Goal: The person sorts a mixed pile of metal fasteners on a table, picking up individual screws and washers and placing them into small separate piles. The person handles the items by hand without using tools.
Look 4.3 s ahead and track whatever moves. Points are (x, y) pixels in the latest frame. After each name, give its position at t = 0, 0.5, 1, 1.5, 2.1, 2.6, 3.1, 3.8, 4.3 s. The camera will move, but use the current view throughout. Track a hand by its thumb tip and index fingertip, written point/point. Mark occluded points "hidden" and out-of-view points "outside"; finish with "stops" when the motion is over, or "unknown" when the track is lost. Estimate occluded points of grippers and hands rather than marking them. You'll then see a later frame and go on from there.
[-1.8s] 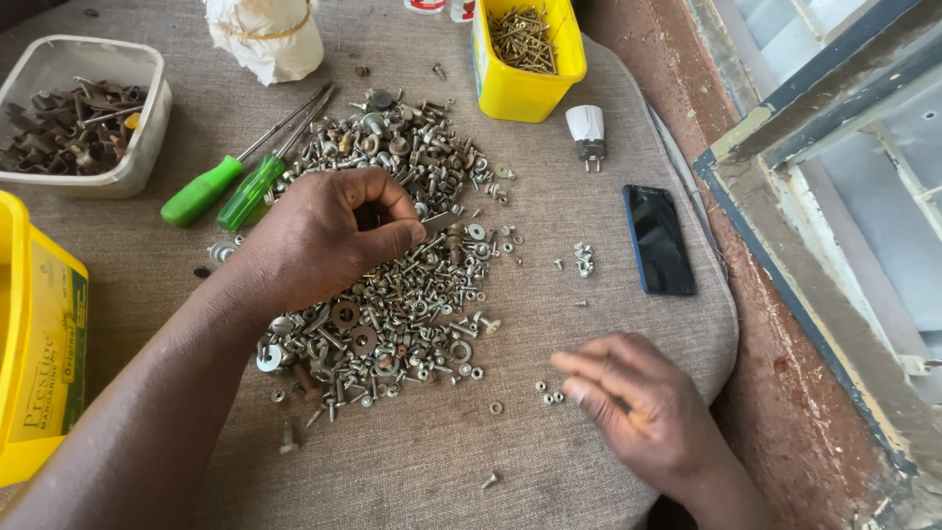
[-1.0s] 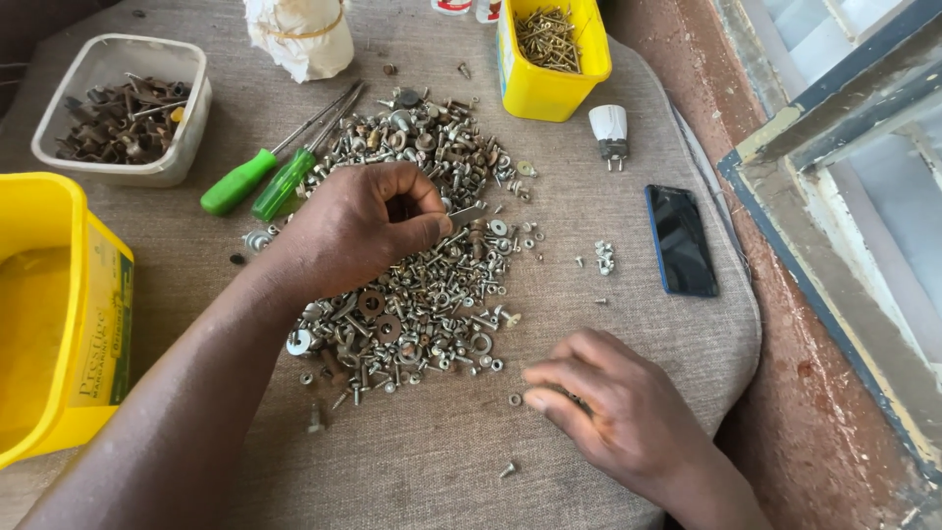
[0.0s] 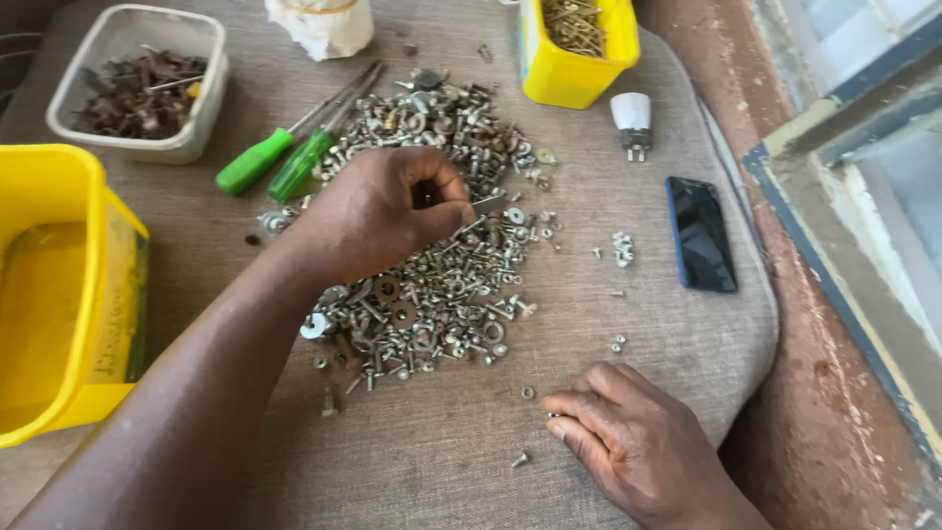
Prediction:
left hand: (465, 218)/(456, 223) (469, 216)/(457, 221) (471, 215)/(459, 221) (465, 218)/(454, 222) (458, 211)/(455, 211) stops
right hand: (553, 423)/(544, 401) (524, 401)/(523, 385) (505, 422)/(512, 421) (674, 346)/(668, 350) (623, 290)/(615, 284) (616, 294)/(601, 288) (606, 299)/(603, 293) (611, 310)/(605, 306) (582, 351)/(584, 346)

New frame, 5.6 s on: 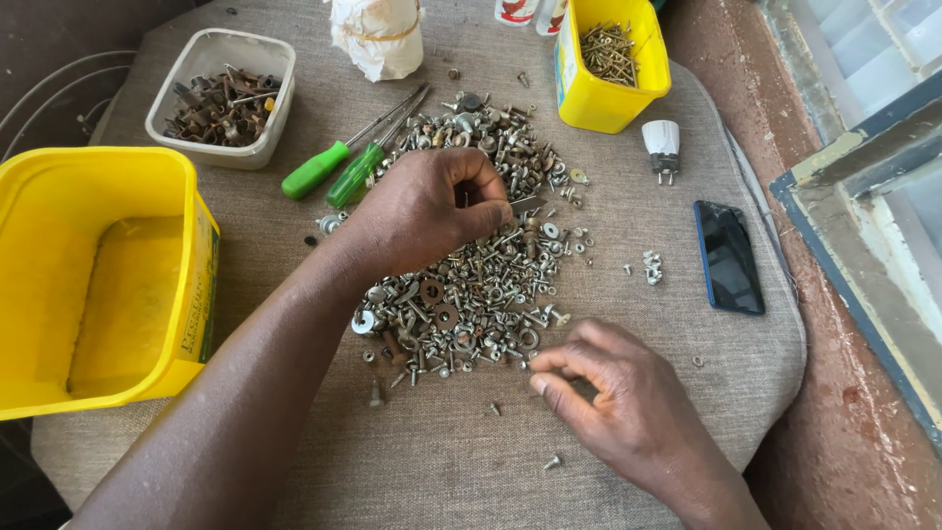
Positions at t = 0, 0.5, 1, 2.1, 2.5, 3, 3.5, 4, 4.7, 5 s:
flat metal strip: (523, 205) (525, 206) (523, 197) (520, 216) (520, 217) stops
short silver bolt: hidden hidden hidden hidden hidden hidden hidden hidden (561, 244) (597, 239)
left hand: (509, 215)/(496, 219) (509, 215)/(496, 220) (502, 207)/(493, 211) (500, 225)/(496, 227) (498, 225)/(493, 227) (496, 227)/(487, 228) stops
right hand: (534, 386)/(534, 371) (443, 458)/(454, 455) (487, 360)/(488, 337) (569, 295)/(559, 292) (554, 290)/(543, 289) (574, 294)/(562, 293) (584, 285)/(574, 282) (589, 260)/(576, 255) (574, 239)/(559, 234) (610, 237)/(589, 230)

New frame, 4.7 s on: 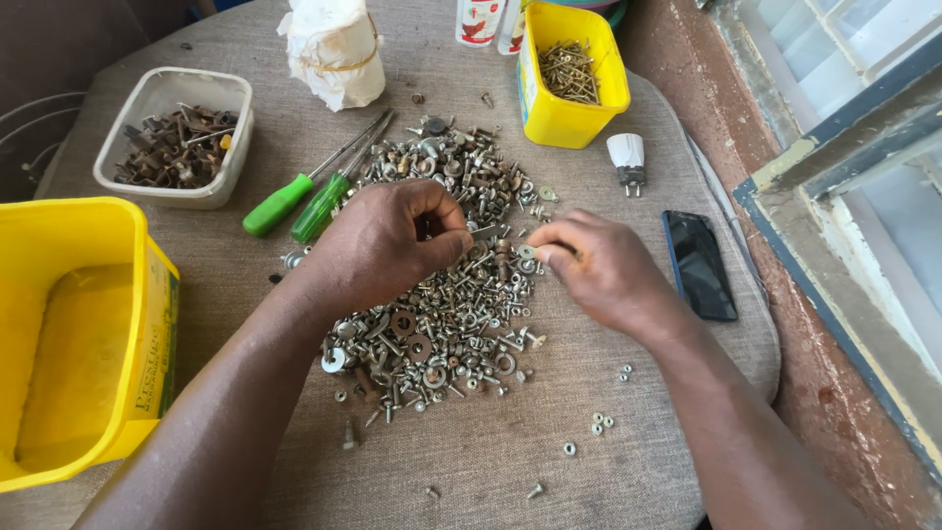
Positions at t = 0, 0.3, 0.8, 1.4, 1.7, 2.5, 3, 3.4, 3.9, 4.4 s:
flat metal strip: (484, 233) (482, 233) (479, 234) (477, 231) (476, 234) (480, 237) (482, 238) (481, 239) (479, 238) (461, 219)
short silver bolt: (531, 250) (566, 244) (588, 244) (631, 249) (626, 274) hidden hidden hidden hidden hidden
left hand: (464, 242)/(460, 244) (459, 241)/(458, 243) (457, 243)/(456, 244) (453, 242)/(452, 243) (453, 243)/(452, 244) (461, 244)/(455, 246) (463, 247)/(454, 249) (463, 248)/(455, 248) (461, 244)/(455, 246) (448, 236)/(451, 207)
right hand: (544, 245)/(530, 241) (578, 241)/(559, 235) (598, 235)/(583, 238) (644, 256)/(637, 251) (637, 268)/(625, 267) (622, 259)/(608, 245) (568, 264)/(553, 261) (536, 264)/(523, 254) (541, 253)/(529, 249) (614, 231)/(608, 224)

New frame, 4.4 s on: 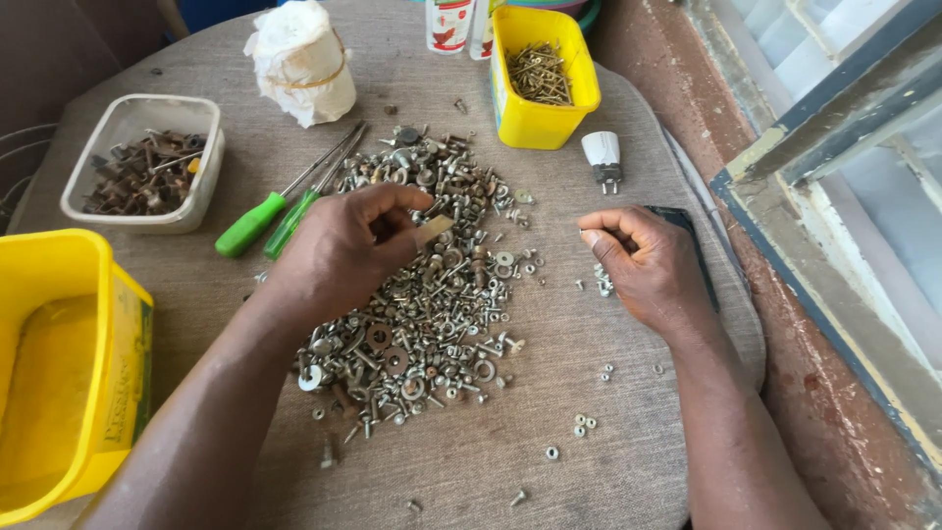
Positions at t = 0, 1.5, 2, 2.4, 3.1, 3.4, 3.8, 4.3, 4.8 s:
flat metal strip: (433, 228) (409, 216) stops
left hand: (420, 246)/(423, 217) (388, 225)/(404, 209) (393, 225)/(406, 208) (391, 221)/(409, 208) (388, 222)/(407, 211) (388, 224)/(406, 214) (388, 223)/(408, 214) (396, 230)/(407, 211) (392, 230)/(407, 210)
right hand: (588, 231)/(581, 224) (580, 293)/(577, 290) (539, 282)/(531, 281) (507, 288)/(506, 286) (525, 292)/(521, 299) (523, 292)/(521, 301) (527, 292)/(523, 300) (532, 283)/(527, 284) (533, 284)/(528, 287)

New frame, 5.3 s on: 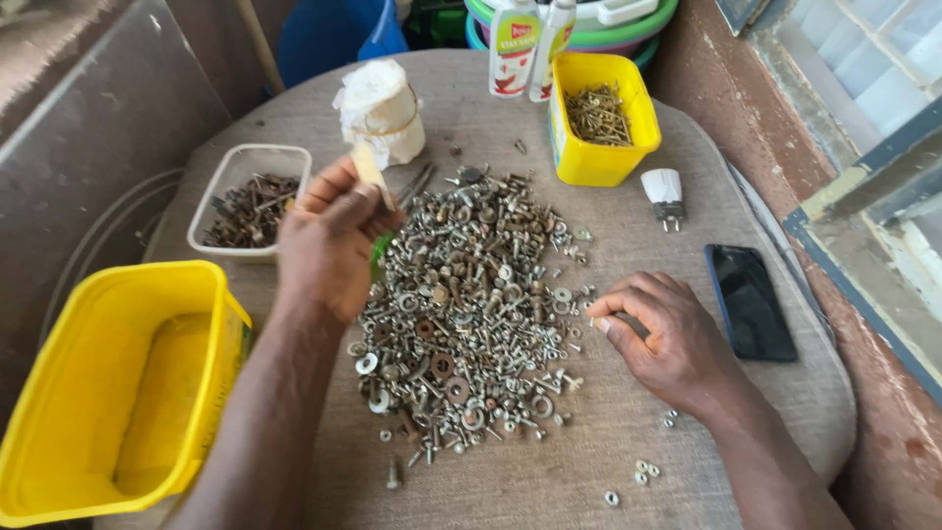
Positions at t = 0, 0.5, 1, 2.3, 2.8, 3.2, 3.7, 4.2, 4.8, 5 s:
flat metal strip: (371, 172) (381, 187) (437, 201) (370, 171) (373, 172) (377, 172) (416, 175) (436, 202) (442, 226) (438, 217)
tiny thin screw: (592, 319) (598, 317) (620, 302) (604, 316) (601, 313) (618, 301) (610, 345) stops
left hand: (372, 194)/(367, 165) (386, 205)/(370, 197) (424, 217)/(432, 209) (368, 201)/(367, 169) (372, 198)/(370, 170) (377, 196)/(373, 172) (408, 200)/(404, 170) (418, 222)/(417, 192) (432, 230)/(436, 207) (431, 226)/(433, 207)
right hand: (600, 318)/(595, 318) (605, 312)/(603, 311) (627, 297)/(623, 295) (613, 316)/(609, 313) (610, 313)/(604, 309) (626, 303)/(623, 297) (615, 346)/(613, 344) (619, 333)/(610, 329) (611, 338)/(606, 335) (612, 337)/(606, 334)

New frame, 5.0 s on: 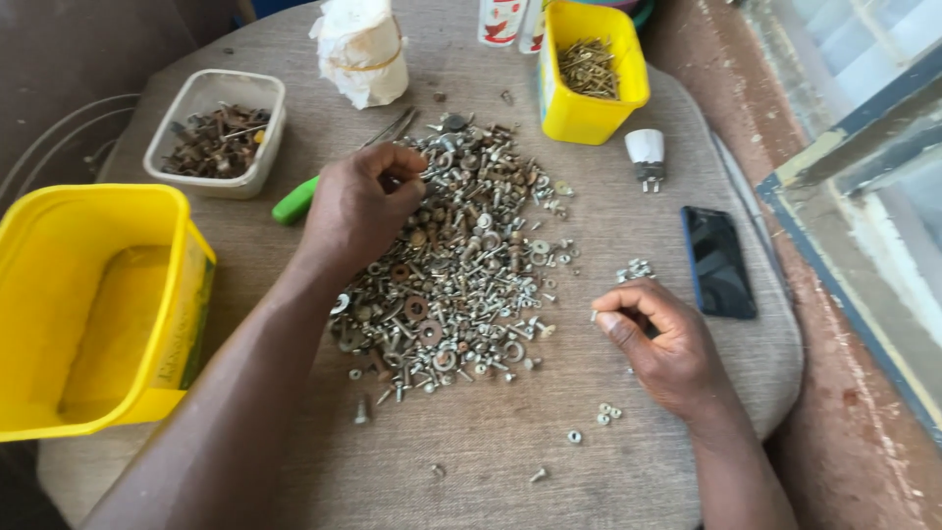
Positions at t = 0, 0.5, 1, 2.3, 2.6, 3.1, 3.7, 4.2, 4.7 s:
flat metal strip: (428, 175) (425, 188) hidden (418, 200) stops
tiny thin screw: (593, 315) (600, 313) (599, 310) (597, 311) (579, 312) (591, 313) (616, 300) (653, 296) (639, 295)
left hand: (420, 186)/(423, 165) (417, 191)/(422, 169) (434, 200)/(444, 184) (443, 289)/(461, 272) (425, 280)/(437, 248) (447, 302)/(451, 261) (547, 310)/(534, 311) (508, 295)/(491, 311) (496, 274)/(507, 280)
right hand: (601, 310)/(596, 306) (610, 304)/(596, 306) (609, 304)/(599, 304) (606, 312)/(600, 305) (585, 314)/(581, 306) (602, 316)/(591, 309) (624, 309)/(621, 297) (665, 304)/(663, 292) (649, 305)/(646, 292)

